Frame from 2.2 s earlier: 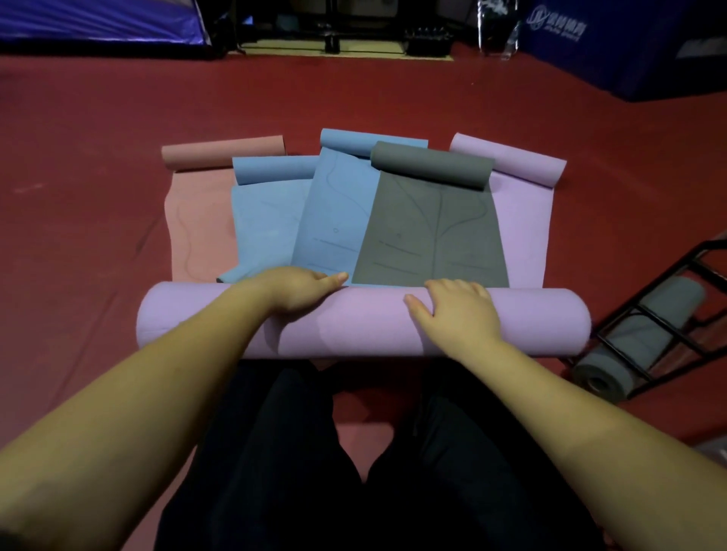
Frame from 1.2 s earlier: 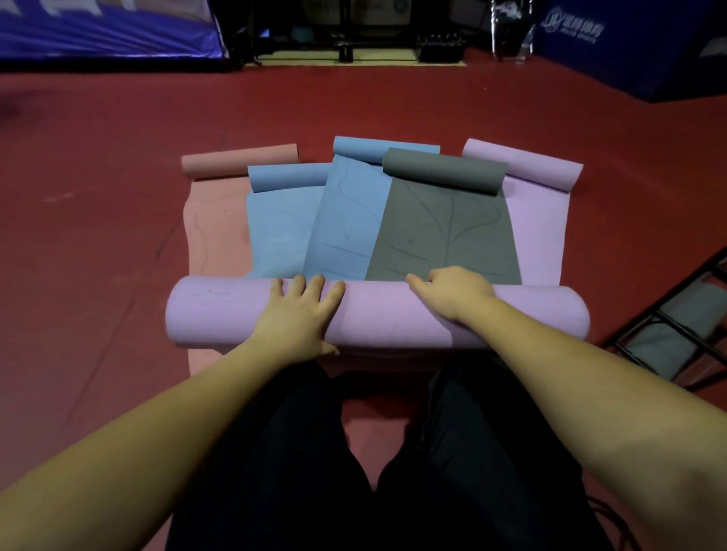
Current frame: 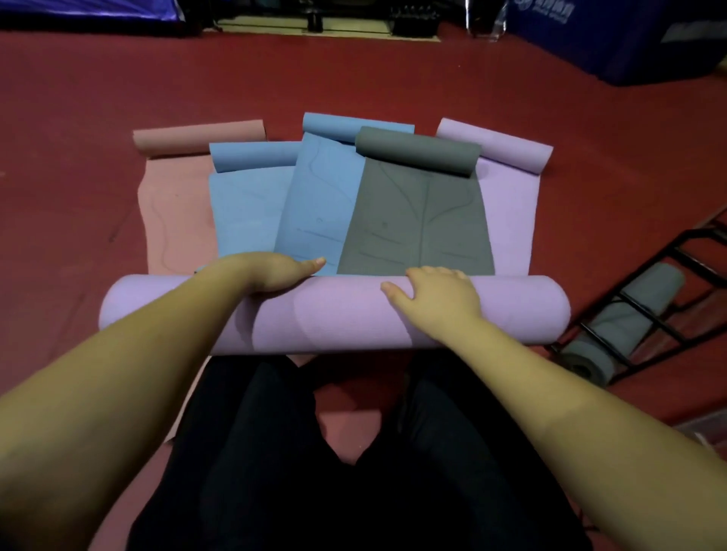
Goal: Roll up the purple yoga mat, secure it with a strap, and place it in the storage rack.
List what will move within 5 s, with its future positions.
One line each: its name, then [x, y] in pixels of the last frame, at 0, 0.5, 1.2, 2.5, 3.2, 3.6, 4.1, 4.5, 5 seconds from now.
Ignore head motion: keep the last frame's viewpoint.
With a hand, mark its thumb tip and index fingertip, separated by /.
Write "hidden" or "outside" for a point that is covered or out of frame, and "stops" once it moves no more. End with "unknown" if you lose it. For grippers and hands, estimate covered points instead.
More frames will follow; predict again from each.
purple yoga mat: [335, 312] [335, 308] [349, 305] [344, 311] [352, 306] [349, 329] [349, 328] [348, 313] [349, 306]
left hand: [324, 259]/[308, 273] [315, 274]/[287, 271] [302, 351]/[303, 271] [318, 252]/[293, 272] [317, 355]/[308, 278] [311, 390]/[304, 297] [330, 350]/[308, 291] [331, 273]/[312, 278] [333, 332]/[307, 284]
right hand: [385, 286]/[414, 285] [381, 271]/[407, 282] [387, 258]/[409, 272] [379, 273]/[400, 274] [378, 260]/[402, 277] [382, 276]/[402, 280] [374, 273]/[381, 269] [375, 259]/[380, 262] [377, 264]/[393, 275]

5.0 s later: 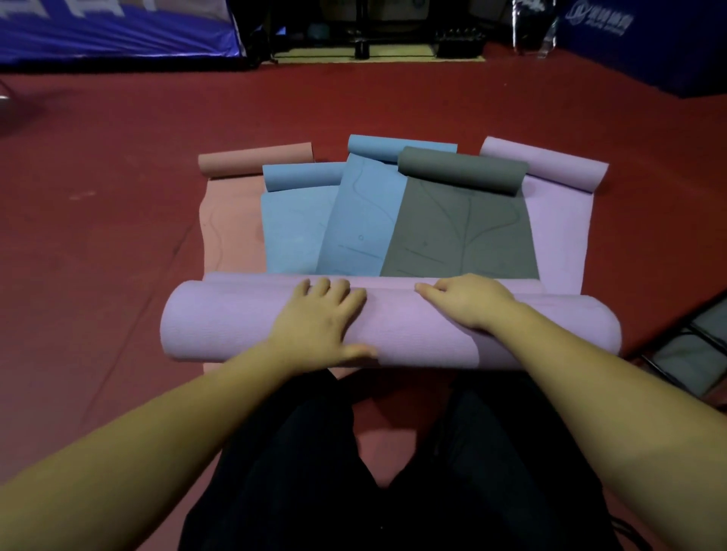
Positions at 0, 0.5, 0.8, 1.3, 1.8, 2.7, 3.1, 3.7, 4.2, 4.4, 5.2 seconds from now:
purple yoga mat: [390, 325] [390, 330] [396, 351] [383, 344] [389, 321] [386, 320] [388, 318] [336, 209] [392, 321] [397, 341] [397, 357]
left hand: [373, 349]/[350, 301] [353, 383]/[357, 297] [347, 414]/[352, 322] [361, 394]/[355, 311] [371, 298]/[342, 278] [326, 272]/[324, 303] [331, 355]/[350, 344] [271, 231]/[323, 239] [345, 273]/[370, 280] [360, 259]/[367, 265] [362, 270]/[376, 264]
right hand: [419, 285]/[433, 296] [426, 281]/[441, 293] [421, 303]/[438, 308] [422, 268]/[423, 260] [430, 237]/[440, 249] [399, 299]/[421, 294] [392, 288]/[412, 289] [412, 205]/[404, 201] [433, 266]/[414, 281] [441, 263]/[406, 280] [432, 264]/[422, 271]

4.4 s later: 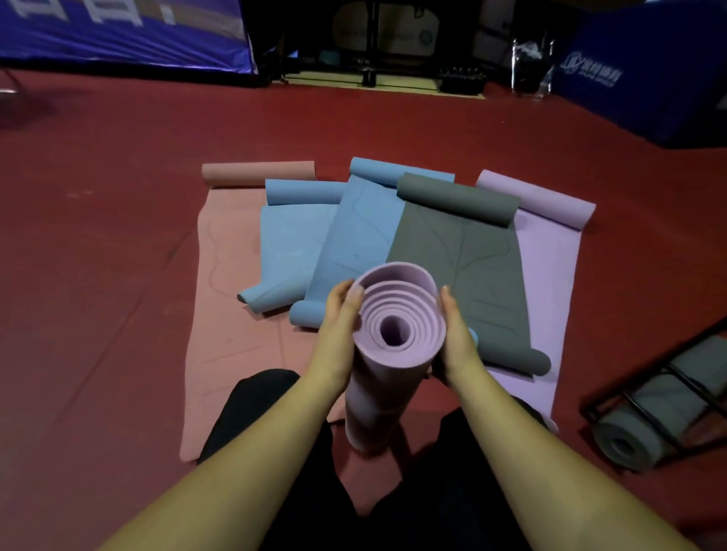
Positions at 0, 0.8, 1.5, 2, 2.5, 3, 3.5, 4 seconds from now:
purple yoga mat: [390, 364] [388, 379] [399, 387] [404, 375] [478, 343] [560, 390] [559, 405] [550, 392]
black elastic strap: hidden hidden hidden hidden hidden [584, 485] [567, 505] [569, 491]
left hand: [360, 281]/[365, 287] [361, 292]/[374, 287] [383, 300]/[395, 301] [403, 304]/[401, 297] [527, 297]/[517, 276] [613, 368]/[603, 359] [625, 392]/[607, 382] [603, 379]/[596, 374]
right hand: [436, 290]/[402, 304] [428, 290]/[418, 296] [432, 304]/[420, 303] [437, 302]/[426, 300] [535, 295]/[521, 293] [602, 485]/[590, 490] [549, 511]/[554, 501] [570, 492]/[567, 493]

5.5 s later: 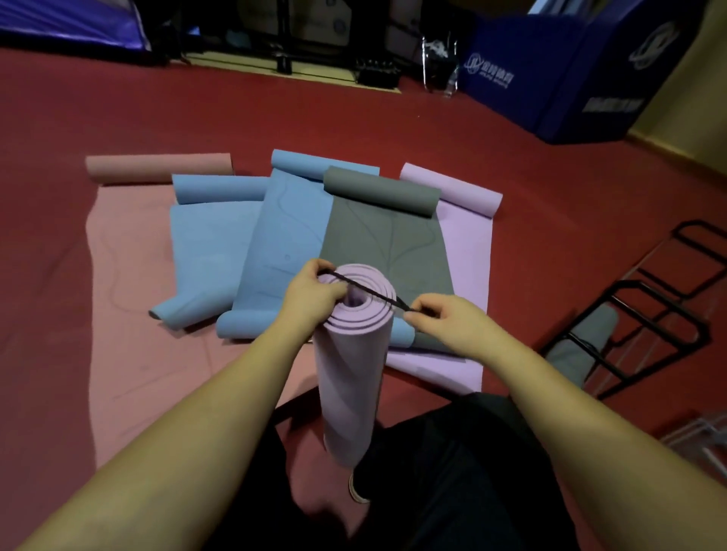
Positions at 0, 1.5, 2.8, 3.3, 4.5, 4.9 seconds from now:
purple yoga mat: [353, 366] [394, 361] [378, 345] [375, 323] [386, 278] [425, 287]
black elastic strap: [373, 292] [395, 346] [373, 375] [373, 358] [382, 302] [444, 258]
left hand: [348, 291]/[339, 272] [354, 263]/[373, 268] [355, 315]/[363, 328] [347, 301]/[364, 312] [341, 291]/[362, 299] [401, 274]/[400, 287]
right hand: [401, 319]/[413, 329] [456, 304]/[437, 295] [410, 324]/[397, 334] [408, 316]/[390, 328] [432, 298]/[402, 299] [474, 286]/[442, 283]

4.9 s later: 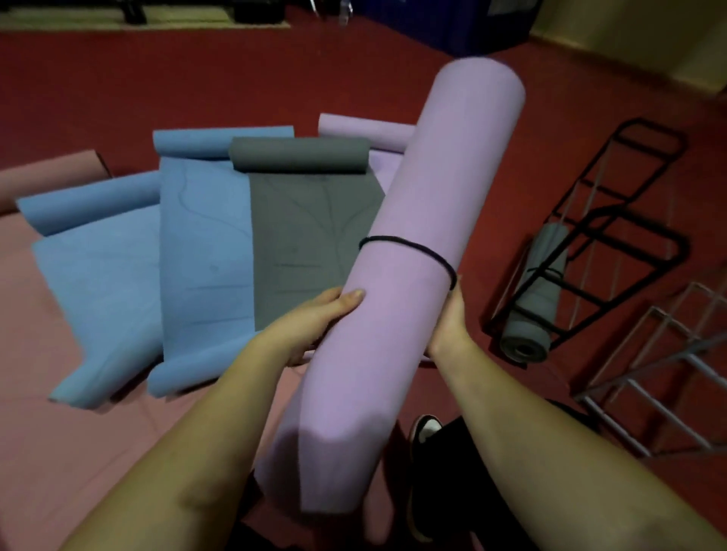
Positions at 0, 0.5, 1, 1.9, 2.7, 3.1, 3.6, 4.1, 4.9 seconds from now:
purple yoga mat: [398, 290] [509, 367] [628, 427] [613, 415] [634, 418] [660, 426] [681, 397] [697, 395] [675, 418]
black elastic strap: [411, 248] [516, 322] [571, 405] [566, 418] [602, 418] [630, 425] [679, 382] [684, 382] [663, 407]
gray metal storage rack: [665, 369] [665, 369] [665, 369] [665, 369] [665, 369] [665, 369] [665, 369] outside [714, 402]
left hand: [366, 293]/[366, 299] [489, 370]/[461, 354] [551, 428]/[525, 379] [548, 433]/[534, 399] [546, 466]/[514, 431] [569, 484]/[552, 458] [602, 432]/[598, 428] [608, 450]/[604, 438] [621, 410]/[601, 391]
right hand: [454, 270]/[413, 273] [574, 352]/[511, 364] [599, 403]/[569, 417] [594, 424]/[587, 440] [585, 451]/[593, 460] [586, 467]/[597, 475] [644, 415]/[649, 436] [656, 410]/[669, 403] [611, 461]/[641, 498]

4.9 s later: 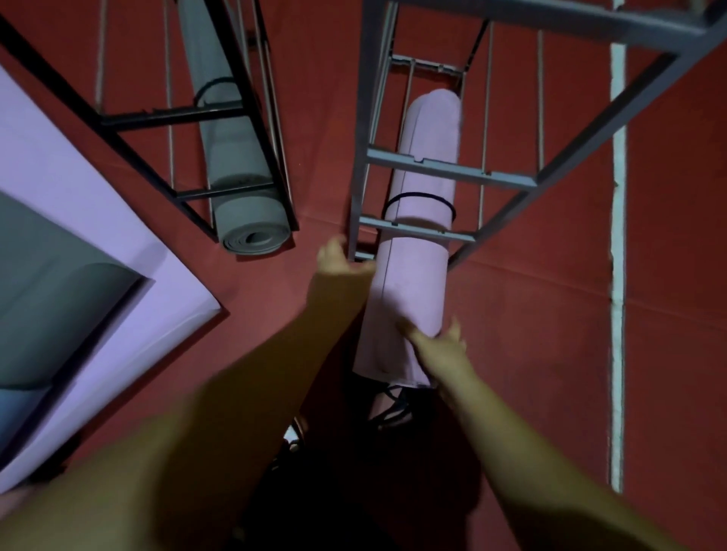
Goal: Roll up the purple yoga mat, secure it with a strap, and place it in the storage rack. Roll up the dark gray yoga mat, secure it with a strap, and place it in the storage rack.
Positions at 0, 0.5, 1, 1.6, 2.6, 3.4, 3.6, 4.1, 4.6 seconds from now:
purple yoga mat: [415, 233] [418, 217] [427, 160] [431, 159] [422, 135] [312, 223] hidden hidden hidden
black elastic strap: [420, 195] [422, 184] [431, 126] [435, 126] [425, 105] hidden hidden hidden hidden
dark gray yoga mat: [51, 295] [51, 295] [51, 295] [51, 295] [51, 295] [51, 295] [51, 295] [51, 295] outside
gray metal storage rack: [454, 153] [459, 149] [458, 138] [463, 128] [466, 83] [291, 213] hidden hidden hidden
left hand: [371, 256]/[345, 240] [363, 163]/[361, 155] [363, 165]/[363, 156] [363, 164]/[364, 154] [365, 167]/[363, 157] outside outside outside outside
right hand: [400, 321]/[453, 318] [396, 313]/[421, 305] [421, 242]/[448, 267] [436, 251]/[421, 257] [433, 236]/[424, 246] [26, 439]/[48, 456] outside outside outside

